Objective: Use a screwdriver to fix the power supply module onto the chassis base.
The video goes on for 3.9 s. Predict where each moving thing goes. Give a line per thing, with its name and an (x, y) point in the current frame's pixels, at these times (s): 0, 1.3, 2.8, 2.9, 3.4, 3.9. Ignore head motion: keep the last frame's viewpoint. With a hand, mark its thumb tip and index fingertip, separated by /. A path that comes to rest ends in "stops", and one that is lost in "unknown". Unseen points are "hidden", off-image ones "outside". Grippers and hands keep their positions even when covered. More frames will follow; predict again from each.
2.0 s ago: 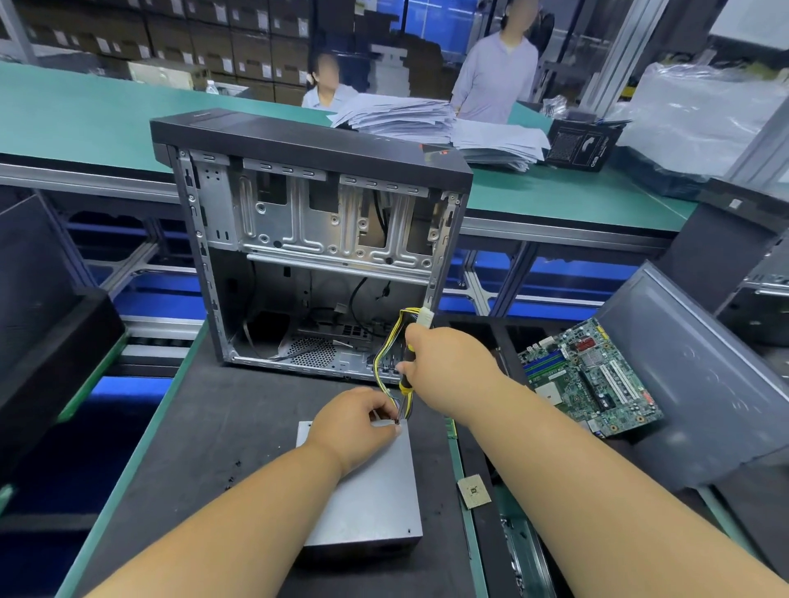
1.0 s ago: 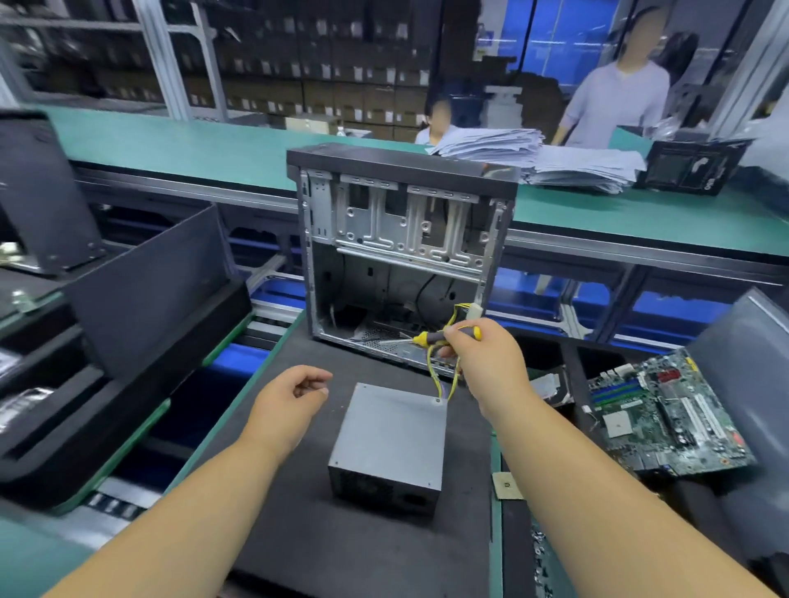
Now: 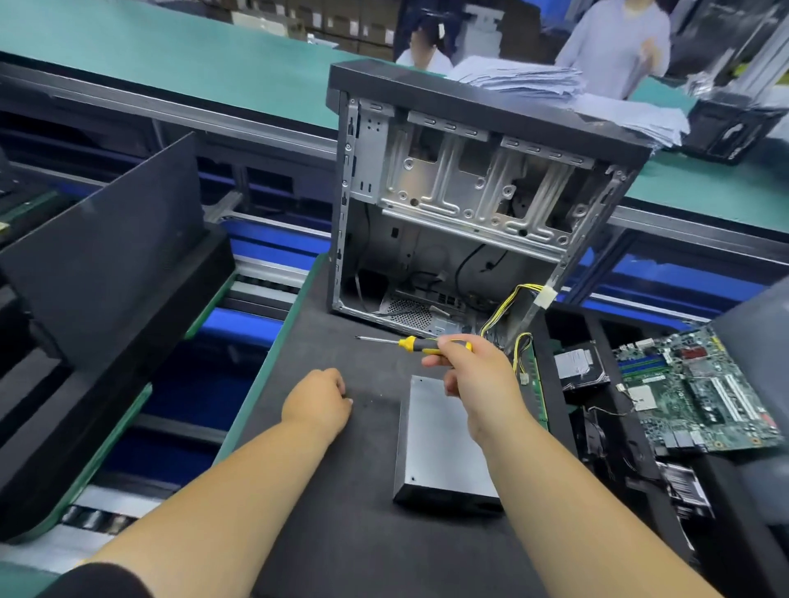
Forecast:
yellow and black screwdriver: (415, 344) (453, 325) (457, 337) (455, 337) (434, 334) (438, 342)
small black screw: hidden (378, 329) (427, 375) stops
left hand: (349, 396)/(341, 395) (371, 332)/(377, 329) (423, 393)/(425, 377) stops
right hand: (443, 339)/(437, 339) (488, 312)/(479, 313) (463, 322)/(464, 321) (459, 323)/(460, 321) (451, 329)/(429, 328) (425, 322)/(417, 310)

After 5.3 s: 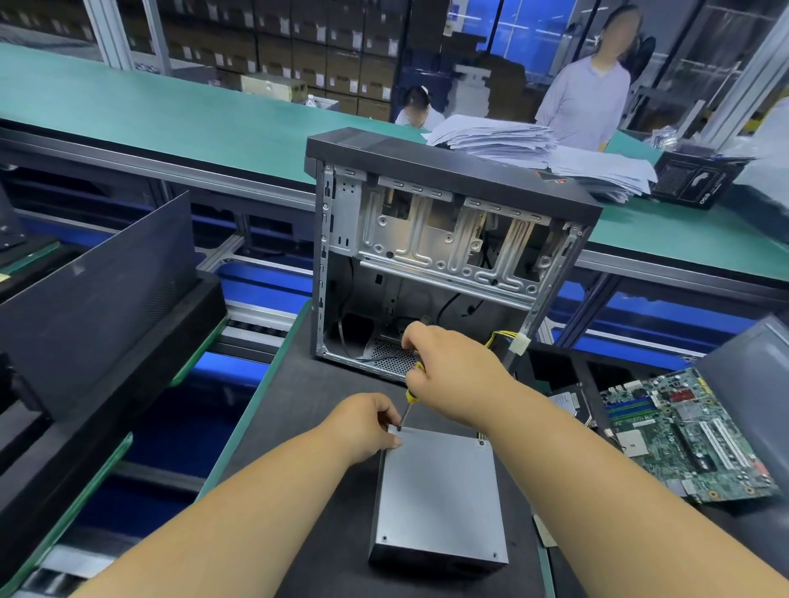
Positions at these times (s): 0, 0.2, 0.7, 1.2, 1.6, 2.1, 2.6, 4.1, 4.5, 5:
right hand: (409, 362)/(406, 348) (402, 356)/(424, 355) (405, 351)/(419, 360) (407, 352)/(443, 368) (404, 351)/(423, 358) (402, 353)/(437, 366) (414, 359)/(428, 368) (411, 362)/(422, 362) (410, 357)/(416, 357) (404, 360)/(431, 361)

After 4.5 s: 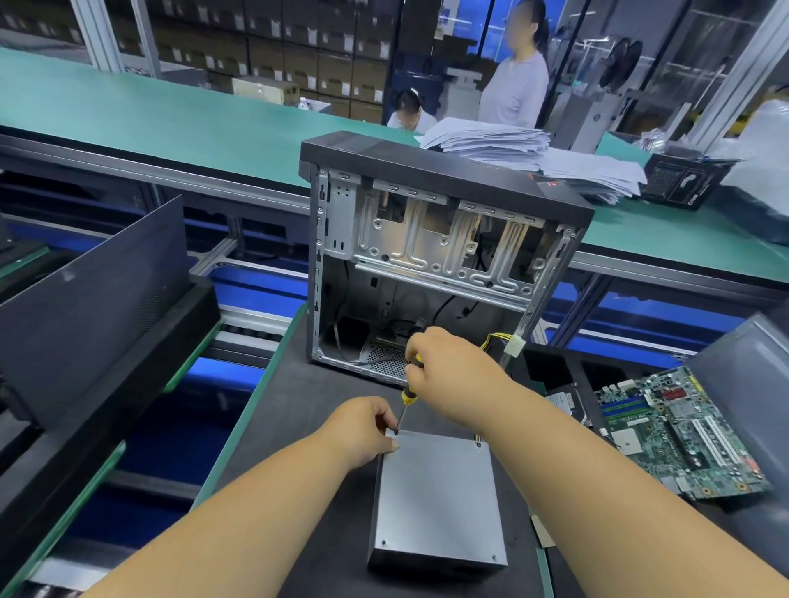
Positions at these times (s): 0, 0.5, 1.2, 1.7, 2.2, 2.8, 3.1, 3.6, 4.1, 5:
yellow and black screwdriver: (409, 392) (411, 394) (410, 393) (413, 392) (411, 393) (419, 379) (429, 386) (441, 386) (468, 405) (531, 468)
small black screw: hidden hidden hidden hidden hidden hidden hidden hidden (398, 403) (438, 457)
left hand: (398, 445)/(395, 431) (398, 444)/(396, 431) (399, 444)/(393, 431) (397, 444)/(394, 432) (385, 429)/(389, 414) (325, 469)/(309, 463) (325, 462)/(311, 461) (337, 434)/(332, 440) (392, 413)/(399, 410) (435, 457)/(437, 456)
right hand: (407, 360)/(413, 360) (401, 363)/(428, 363) (401, 368)/(417, 361) (409, 369)/(426, 364) (404, 366)/(424, 364) (432, 364)/(439, 372) (441, 371)/(449, 378) (458, 371)/(460, 381) (495, 391)/(492, 398) (559, 453)/(561, 462)

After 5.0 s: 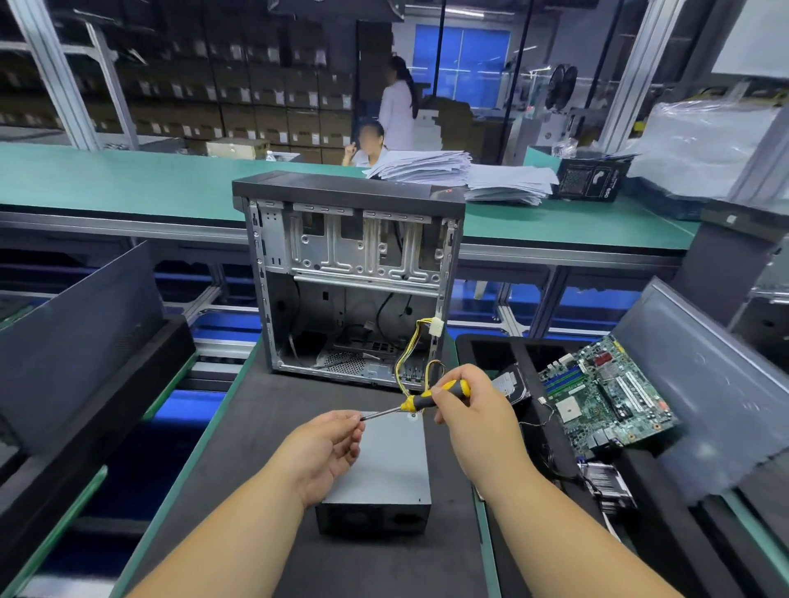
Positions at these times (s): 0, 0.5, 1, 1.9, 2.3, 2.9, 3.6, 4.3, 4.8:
yellow and black screwdriver: (417, 402) (415, 425) (371, 464) (464, 458) (449, 465) (433, 458) (428, 465) (433, 472) (428, 473)
small black screw: (362, 419) (361, 433) (323, 467) (394, 470) (418, 497) stops
left hand: (360, 419)/(362, 418) (358, 435)/(360, 434) (316, 467)/(321, 470) (407, 486)/(406, 450) (415, 511)/(424, 489) (425, 505)/(421, 496) stops
right hand: (438, 388)/(438, 393) (442, 416)/(439, 416) (402, 457)/(395, 455) (495, 440)/(491, 451) (456, 443)/(467, 450) (432, 448)/(433, 442) (423, 419)/(435, 412) (422, 417)/(439, 411) (425, 422)/(436, 434)

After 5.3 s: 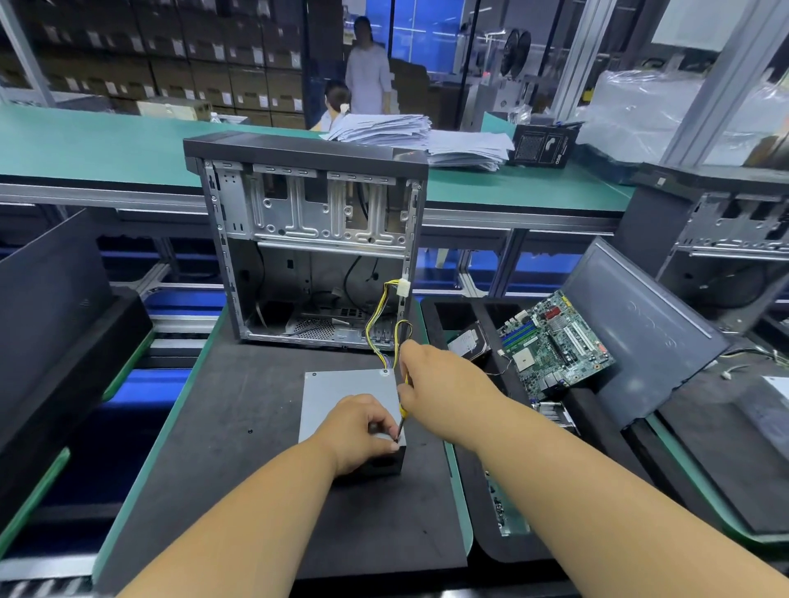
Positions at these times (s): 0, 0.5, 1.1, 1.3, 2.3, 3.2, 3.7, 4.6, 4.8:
right hand: (402, 380)/(411, 370) (395, 363)/(431, 383) (398, 380)/(407, 370) (390, 370)/(425, 384) (400, 381)/(404, 364) (390, 375)/(407, 373) (393, 371)/(432, 384) (397, 369)/(413, 374) (395, 372)/(402, 364)

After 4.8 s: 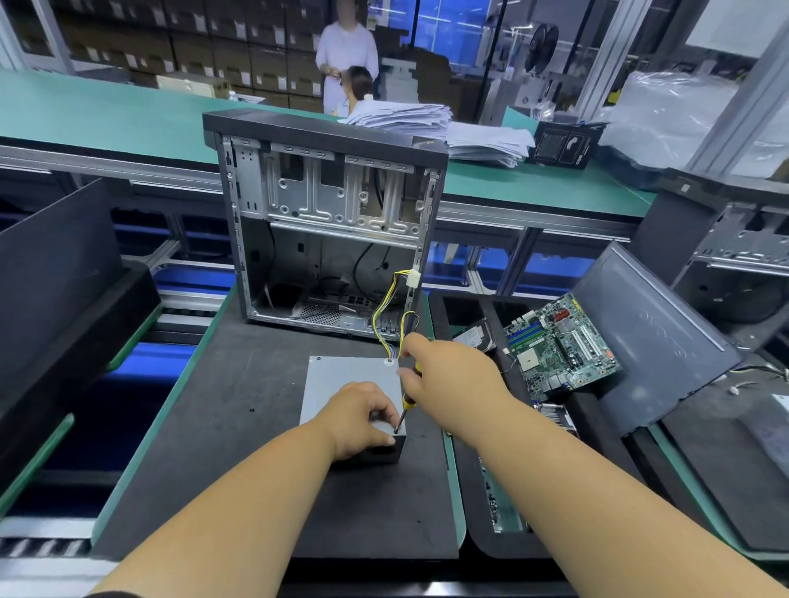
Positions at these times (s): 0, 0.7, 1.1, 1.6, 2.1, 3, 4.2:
yellow and black screwdriver: (408, 398) (403, 398) (406, 394) (412, 392) (357, 356) (300, 318) (392, 348)
small black screw: (251, 409) (251, 409) (251, 409) (251, 409) hidden hidden (330, 361)
left hand: (393, 442)/(399, 427) (392, 443)/(397, 428) (391, 442)/(397, 429) (383, 436)/(392, 408) (266, 427)/(271, 408) (249, 406)/(254, 404) (325, 366)/(330, 362)
right hand: (401, 362)/(408, 354) (389, 365)/(409, 365) (399, 373)/(417, 369) (410, 363)/(430, 364) (376, 343)/(372, 348) (317, 314)/(309, 311) (418, 336)/(410, 339)

